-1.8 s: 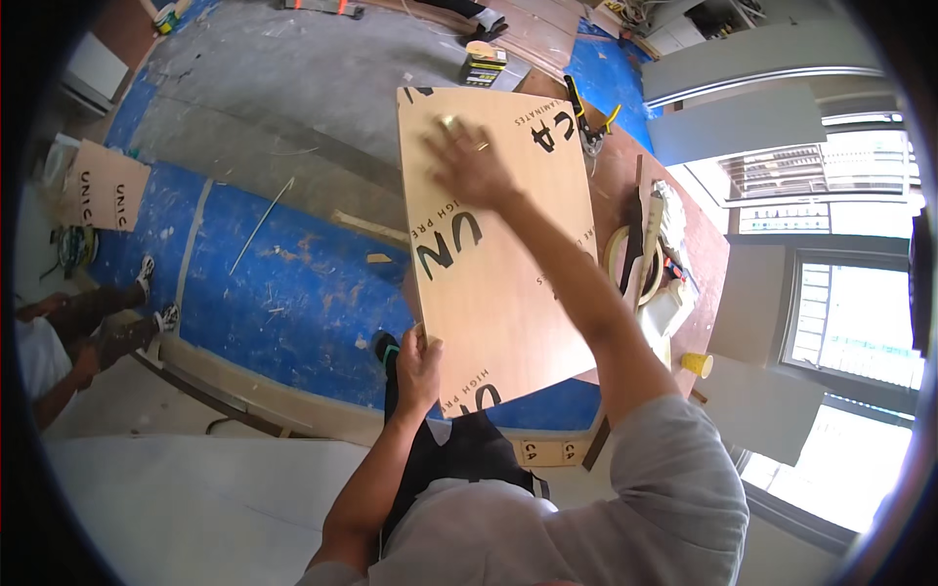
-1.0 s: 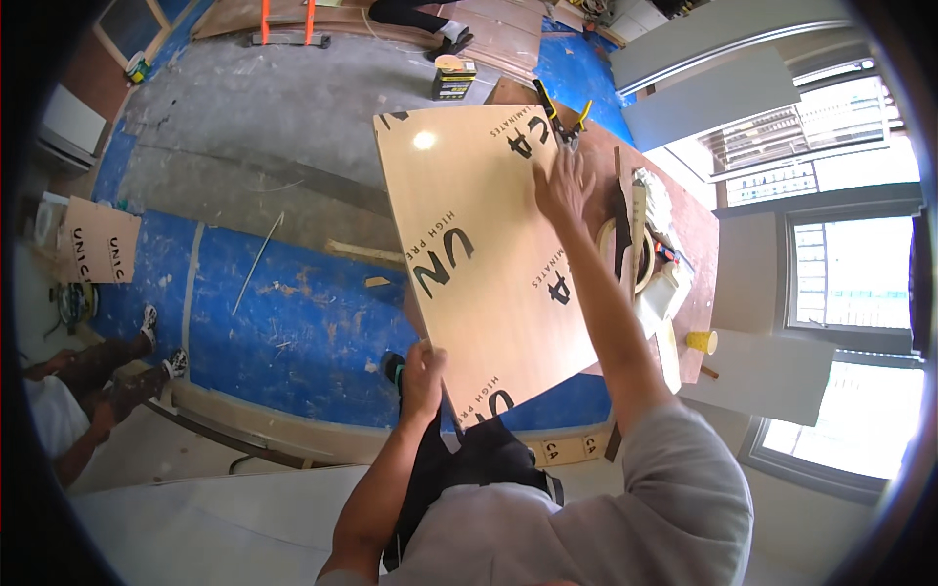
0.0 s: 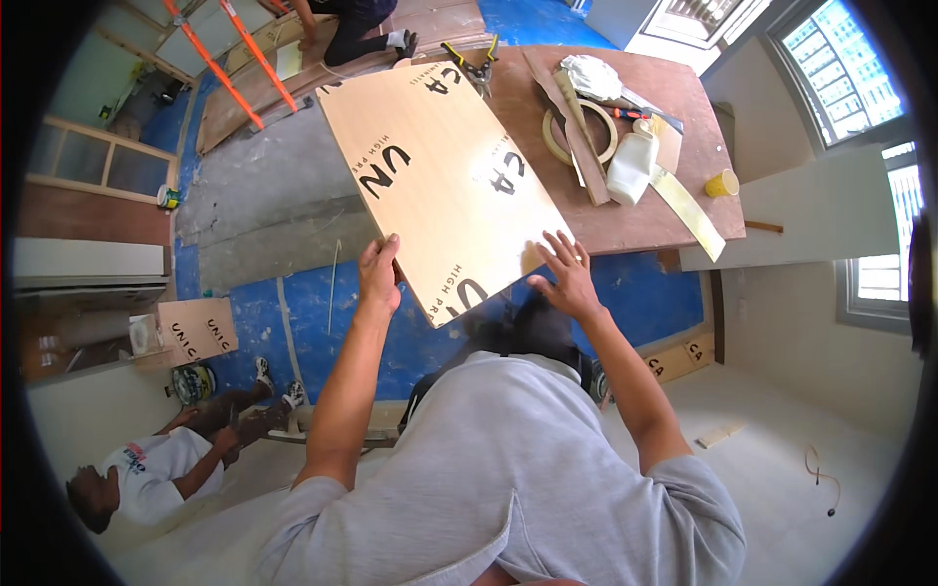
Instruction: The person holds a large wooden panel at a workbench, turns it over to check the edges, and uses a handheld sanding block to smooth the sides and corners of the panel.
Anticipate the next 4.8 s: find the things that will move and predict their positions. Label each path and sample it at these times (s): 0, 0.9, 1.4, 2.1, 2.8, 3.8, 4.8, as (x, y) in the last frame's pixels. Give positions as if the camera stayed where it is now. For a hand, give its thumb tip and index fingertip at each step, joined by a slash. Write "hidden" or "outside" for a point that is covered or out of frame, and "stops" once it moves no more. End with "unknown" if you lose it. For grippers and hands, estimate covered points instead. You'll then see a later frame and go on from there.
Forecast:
laminated wooden panel with printed lettering: (443, 183) (446, 188) (447, 191) (462, 165) (453, 128) (467, 159) (490, 112)
left hand: (395, 234)/(402, 235) (372, 262)/(382, 261) (370, 265)/(380, 263) (356, 214)/(372, 218) (331, 163)/(350, 158) (291, 167)/(300, 182) (318, 79)/(342, 124)
right hand: (534, 277)/(542, 244) (512, 140)/(504, 144) (498, 112)/(482, 124) (534, 107)/(508, 116) (538, 90)/(516, 93) (664, 105)/(630, 76) (675, 90)/(636, 86)

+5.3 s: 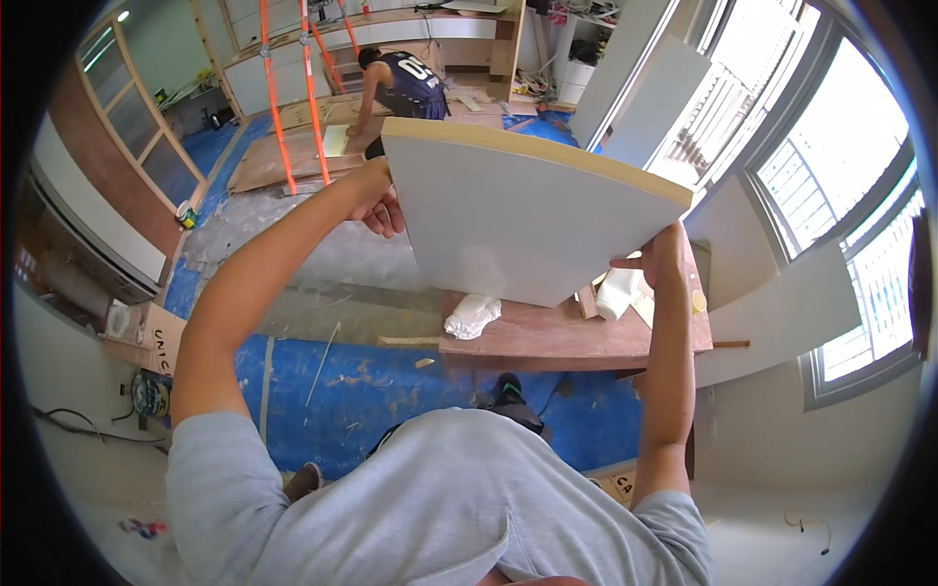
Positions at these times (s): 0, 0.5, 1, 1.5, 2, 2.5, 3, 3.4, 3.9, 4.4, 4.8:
laminated wooden panel with printed lettering: (528, 212) (529, 201) (513, 186) (508, 179) (504, 176) (496, 167) (513, 180) (522, 189) (537, 189) (590, 176) (562, 176)
left hand: (415, 167)/(412, 207) (378, 123)/(414, 143) (398, 86)/(391, 73) (405, 94)/(401, 74) (414, 85)/(421, 104) (415, 86)/(423, 86) (397, 81)/(410, 92) (401, 78)/(416, 86) (396, 86)/(406, 75) (564, 133)/(554, 89) (568, 122)/(545, 88)
right hand: (658, 199)/(629, 203) (702, 196)/(689, 189) (517, 118)/(520, 81) (509, 114)/(512, 83) (508, 115)/(514, 84) (507, 112)/(513, 82) (506, 116)/(518, 71) (653, 157)/(686, 132) (636, 151)/(637, 135) (611, 161)/(645, 130) (589, 215)/(594, 192)

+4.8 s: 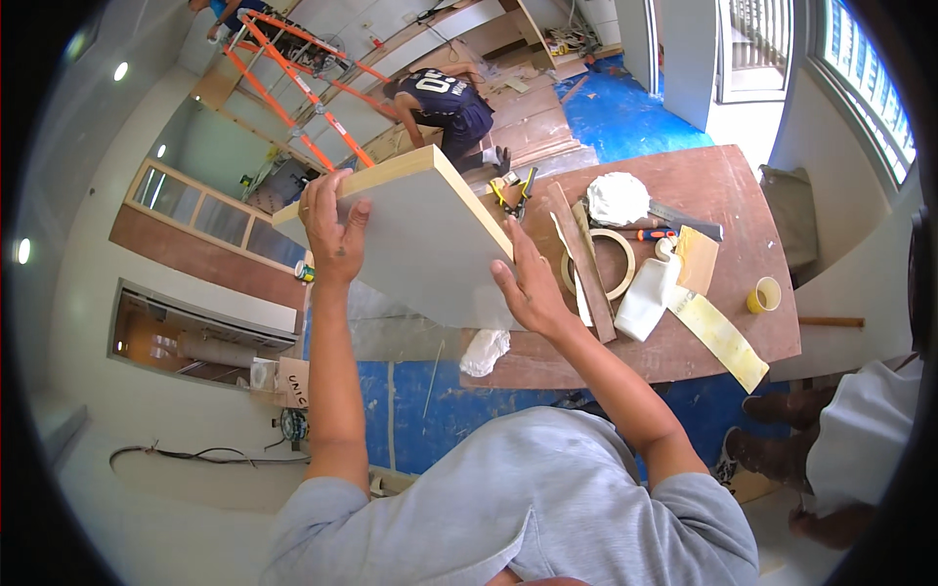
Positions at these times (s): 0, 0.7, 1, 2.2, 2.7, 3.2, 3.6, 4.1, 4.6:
laminated wooden panel with printed lettering: (413, 249) (412, 253) (412, 254) (412, 218) (407, 267) (369, 285) (373, 291) (334, 290) (347, 275)
left hand: (373, 199)/(347, 172) (358, 197)/(349, 187) (355, 202)/(346, 188) (423, 209)/(405, 182) (423, 285)/(391, 237) (427, 311)/(406, 249) (331, 296)/(327, 254) (297, 272)/(279, 240) (305, 256)/(314, 226)
right hand: (493, 263)/(514, 218) (437, 164)/(405, 164) (414, 211)/(401, 156) (421, 249)/(426, 192) (431, 313)/(420, 264) (439, 324)/(426, 280) (447, 333)/(436, 282) (396, 241)/(395, 213) (384, 216)/(402, 195)

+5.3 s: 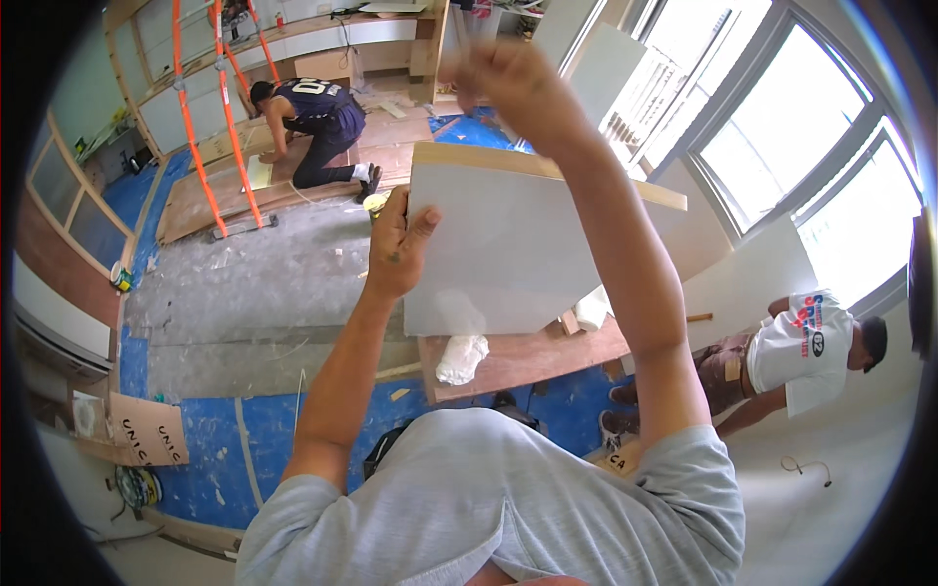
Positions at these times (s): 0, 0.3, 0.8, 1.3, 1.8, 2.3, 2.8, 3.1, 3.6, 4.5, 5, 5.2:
laminated wooden panel with printed lettering: (513, 242) (516, 242) (499, 235) (480, 244) (498, 255) (508, 251) (506, 305) (509, 369) (497, 381) (525, 414) stops
left hand: (438, 207)/(435, 196) (442, 206)/(440, 197) (436, 283)/(411, 258) (445, 213)/(415, 180) (423, 294)/(422, 282) (418, 326)/(411, 311) (405, 343)/(401, 328) (406, 339)/(413, 331) (403, 349)/(418, 344) (417, 328)/(429, 337) (419, 333)/(432, 339) (414, 316)/(425, 321)
right hand: (456, 73)/(455, 69) (486, 124)/(478, 105) (477, 180)/(503, 141) (492, 157)/(516, 123) (516, 144)/(555, 102) (520, 156)/(541, 115) (653, 281)/(666, 256) (582, 369)/(606, 329) (587, 468)/(608, 368) (609, 432)/(604, 384) (702, 410)/(728, 386) (735, 400)/(763, 391)

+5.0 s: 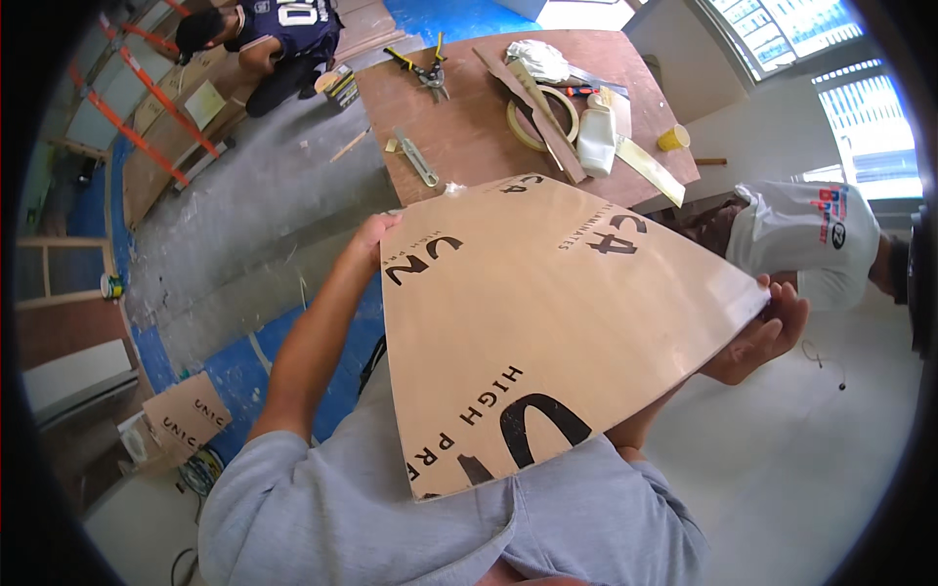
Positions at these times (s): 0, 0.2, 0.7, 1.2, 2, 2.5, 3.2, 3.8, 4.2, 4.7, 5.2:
laminated wooden panel with printed lettering: (542, 315) (537, 309) (465, 2) (421, 31) (510, 93) (518, 109) (552, 102) (519, 115) (520, 100) (512, 96) (501, 90)
left hand: (401, 213)/(417, 215) (390, 195)/(404, 197) (199, 7)/outside (174, 44)/(198, 10) (329, 115)/(322, 62) (349, 104)/(331, 61) (399, 78)/(375, 51) (397, 77)/(374, 49) (375, 80)/(353, 37) (384, 66)/(366, 27) (379, 109)/(355, 76)
right hand: (761, 334)/(793, 309) (793, 320)/(824, 319) (707, 139)/(688, 112) (562, 181)/(559, 164) (556, 173)/(565, 151) (729, 50)/(742, 28) (362, 41)/outside (643, 35)/outside (741, 91)/(723, 66) (663, 97)/(642, 79) (578, 144)/(573, 136)

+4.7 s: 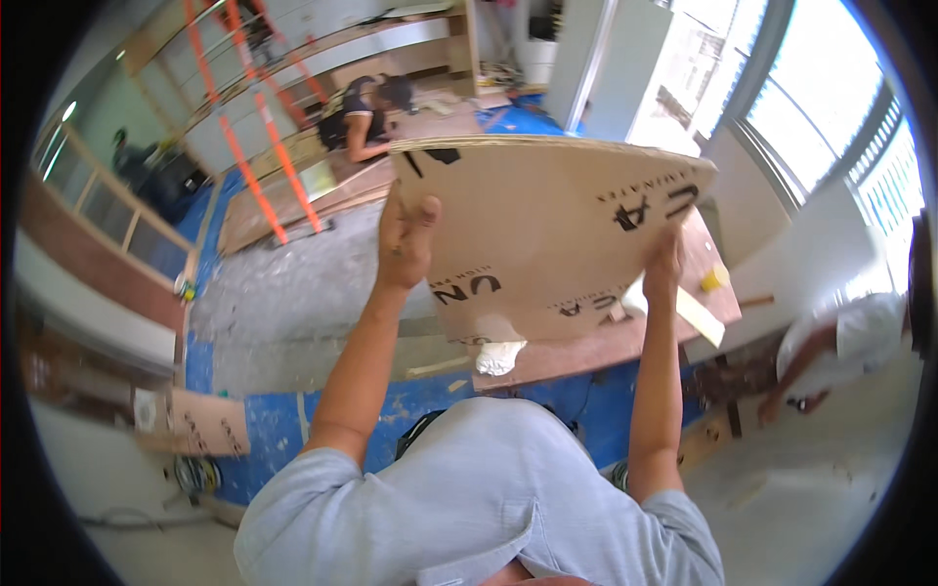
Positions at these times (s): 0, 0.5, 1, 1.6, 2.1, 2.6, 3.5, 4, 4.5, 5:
laminated wooden panel with printed lettering: (542, 234) (533, 229) (511, 250) (495, 344) (506, 344) (499, 343) (482, 334) stops
long wooden sanding block with dark sandpaper: hidden hidden hidden (587, 253) (587, 253) (590, 227) (453, 390) (379, 430) (375, 430) (388, 417)
left hand: (436, 202)/(433, 172) (433, 229)/(426, 204) (329, 198)/(333, 185) (395, 398)/(407, 383) (403, 394)/(418, 381) (407, 394)/(423, 382) (460, 410)/(422, 390) (387, 456)/(379, 438) (382, 399)/(389, 409) (402, 383)/(402, 394)
right hand: (673, 229)/(657, 216) (603, 279)/(603, 273) (589, 194)/(586, 177) (486, 297)/(479, 283) (525, 270)/(532, 253) (593, 255)/(603, 247) (497, 376)/(472, 368) (390, 408)/(364, 381) (427, 386)/(405, 362) (422, 387)/(402, 370)

